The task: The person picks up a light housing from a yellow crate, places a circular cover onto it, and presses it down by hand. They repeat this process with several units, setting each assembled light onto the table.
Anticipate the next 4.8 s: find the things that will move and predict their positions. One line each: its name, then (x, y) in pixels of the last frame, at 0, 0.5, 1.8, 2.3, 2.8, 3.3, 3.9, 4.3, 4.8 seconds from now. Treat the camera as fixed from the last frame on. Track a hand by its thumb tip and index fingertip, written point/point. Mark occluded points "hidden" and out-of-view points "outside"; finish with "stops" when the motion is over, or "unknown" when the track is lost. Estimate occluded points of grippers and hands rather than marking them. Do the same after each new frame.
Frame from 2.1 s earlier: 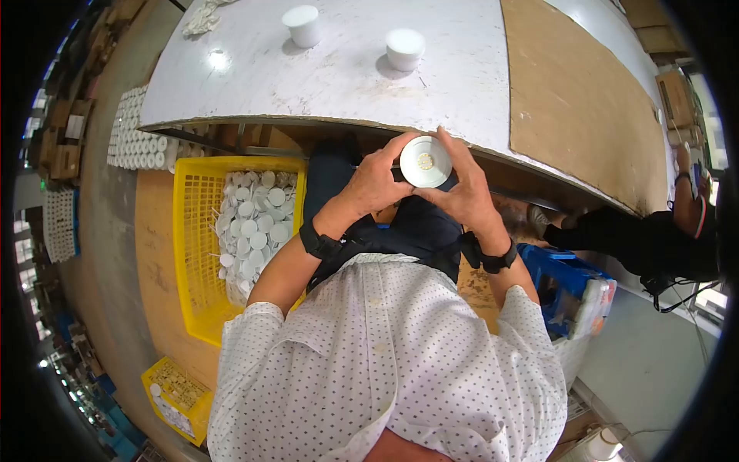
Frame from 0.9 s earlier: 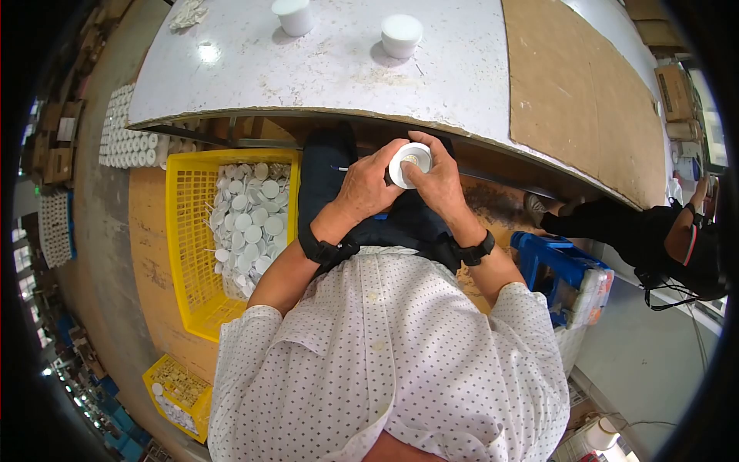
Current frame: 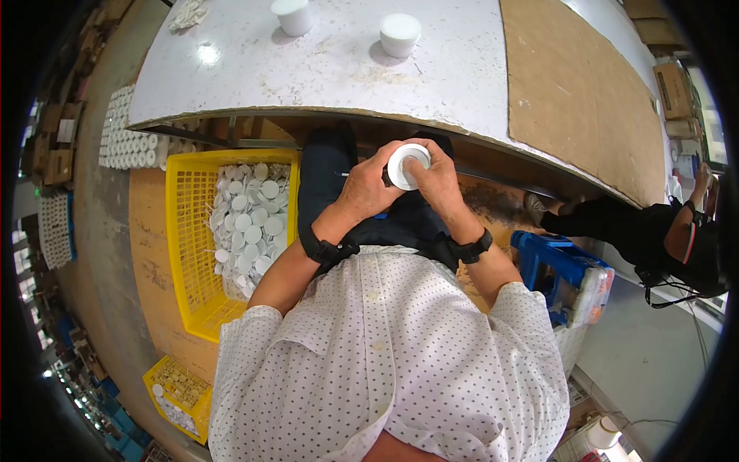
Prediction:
white round light housing with wire: (409, 166) (398, 159) (366, 162) (369, 147) (381, 147) (373, 149) (325, 156) (251, 227) (243, 220)
white circular cover disc: (401, 27) (401, 27) (413, 29) (421, 107) (380, 145) (371, 149) (326, 154) (251, 225) (243, 218)
left hand: (411, 183)/(404, 142) (402, 179)/(388, 137) (375, 183)/(353, 144) (376, 170)/(361, 129) (382, 171)/(372, 128) (372, 155)/(363, 131) (332, 153)/(320, 144) (252, 229)/(247, 225) (244, 228)/(241, 222)
right hand: (409, 161)/(406, 147) (424, 164)/(417, 140) (427, 34)/(427, 44) (435, 122)/(433, 113) (409, 171)/(391, 153) (391, 171)/(379, 156) (439, 137)/(439, 117) (582, 90)/(584, 81) (581, 94)/(579, 96)

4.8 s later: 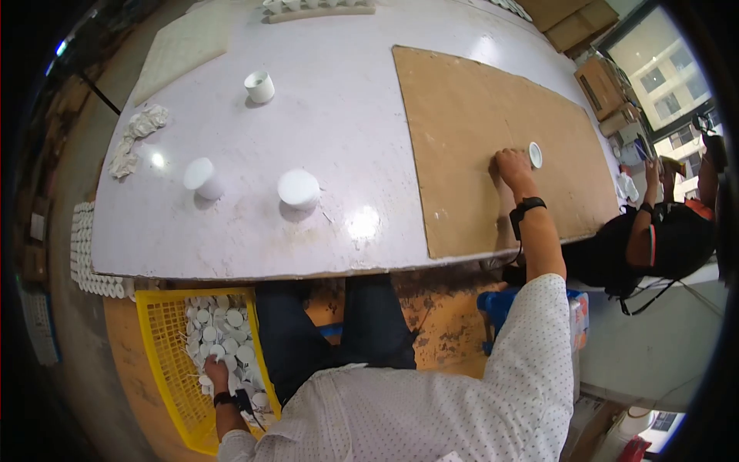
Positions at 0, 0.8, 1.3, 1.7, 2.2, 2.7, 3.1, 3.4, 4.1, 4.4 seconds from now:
white round light housing with wire: (535, 155) (364, 277) (320, 300) (294, 318) (291, 319) (293, 317) (293, 316) (296, 323) (297, 328) (270, 313)
white circular cover disc: (298, 187) (298, 187) (298, 187) (298, 187) (299, 183) (326, 219) (314, 302) (302, 310) (303, 315) (271, 302)
left hand: (218, 361)/(214, 356) (354, 301)/(344, 275) (339, 304)/(318, 273) (319, 319)/(294, 287) (316, 322)/(290, 293) (319, 321)/(296, 289) (314, 318)/(297, 285) (308, 313)/(299, 287) (303, 312)/(299, 293) (278, 304)/(266, 289)
right hand: (503, 161)/(501, 162) (366, 328)/(352, 324) (347, 341)/(335, 340) (323, 196)/(340, 187) (313, 174)/(324, 183) (343, 222)/(338, 217) (341, 299)/(326, 295) (332, 315)/(312, 311) (321, 327)/(309, 321) (355, 290)/(348, 275)

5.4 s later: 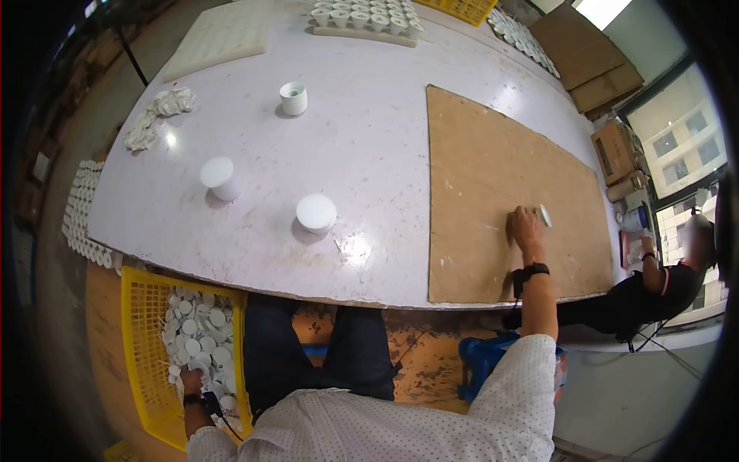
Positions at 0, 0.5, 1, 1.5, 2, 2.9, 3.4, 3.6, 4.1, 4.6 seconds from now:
white round light housing with wire: (544, 216) (452, 255) (343, 310) (301, 337) (265, 349) (252, 356) (258, 364) stops
white circular cover disc: (315, 210) (315, 210) (315, 210) (315, 210) (315, 210) (330, 212) (340, 252) (324, 286) (286, 331) (283, 332)
left hand: (197, 372)/(193, 364) (192, 377)/(190, 374) (223, 334)/(223, 327) (332, 331)/(319, 302) (301, 341)/(282, 311) (287, 342)/(270, 319) (294, 337)/(280, 309) (296, 338)/(284, 306) (295, 339)/(290, 307) (289, 331)/(287, 307)
right hand: (515, 215)/(518, 215) (432, 288)/(432, 278) (342, 354)/(342, 341) (313, 382)/(307, 372) (336, 237)/(350, 247) (345, 204)/(345, 217) (349, 253)/(346, 252) (337, 290)/(337, 284) (319, 341)/(297, 330) (310, 346)/(294, 334)

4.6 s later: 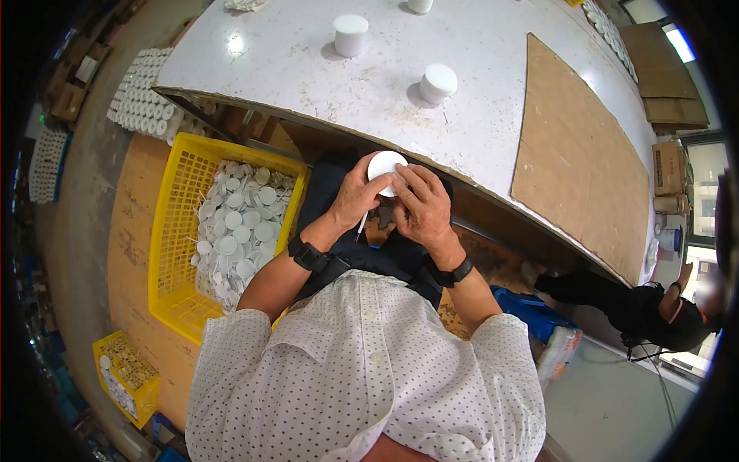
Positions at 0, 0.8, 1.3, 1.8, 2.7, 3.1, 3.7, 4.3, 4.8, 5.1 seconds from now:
white round light housing with wire: (387, 173) (379, 181) (245, 206) hidden hidden hidden hidden hidden hidden hidden
white circular cover disc: (387, 172) (383, 180) (246, 205) hidden hidden hidden hidden hidden hidden hidden
left hand: (390, 176)/(388, 158) (377, 177)/(380, 164) (247, 209)/(240, 198) (218, 228)/(220, 230) (270, 418)/(269, 416) (311, 391)/(323, 388) (284, 396)/(299, 408) (300, 425)/outside (284, 452)/outside outside
right hand: (402, 200)/(397, 177) (394, 210)/(392, 190) (412, 220)/(416, 205) (411, 220)/(412, 212) stops

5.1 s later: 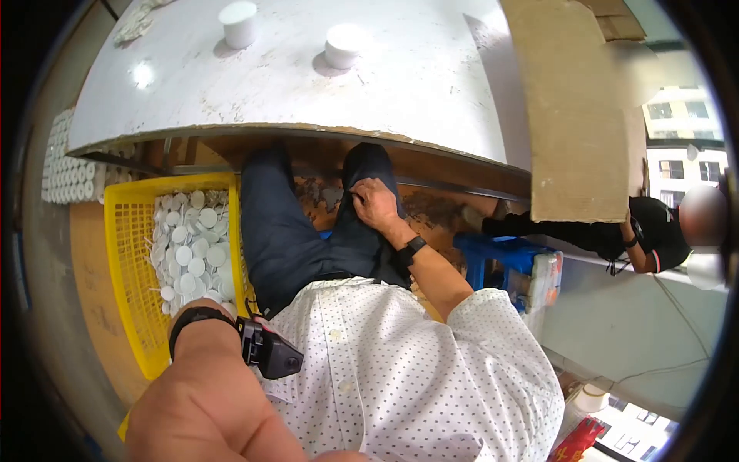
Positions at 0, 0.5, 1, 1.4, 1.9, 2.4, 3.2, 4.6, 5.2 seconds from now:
right hand: (357, 196)/(355, 192) (365, 200)/(362, 196) (380, 186)/(388, 168) (369, 180)/(391, 156) (354, 161)/(378, 145) (349, 166)/(377, 146) (350, 170)/(380, 144) unknown

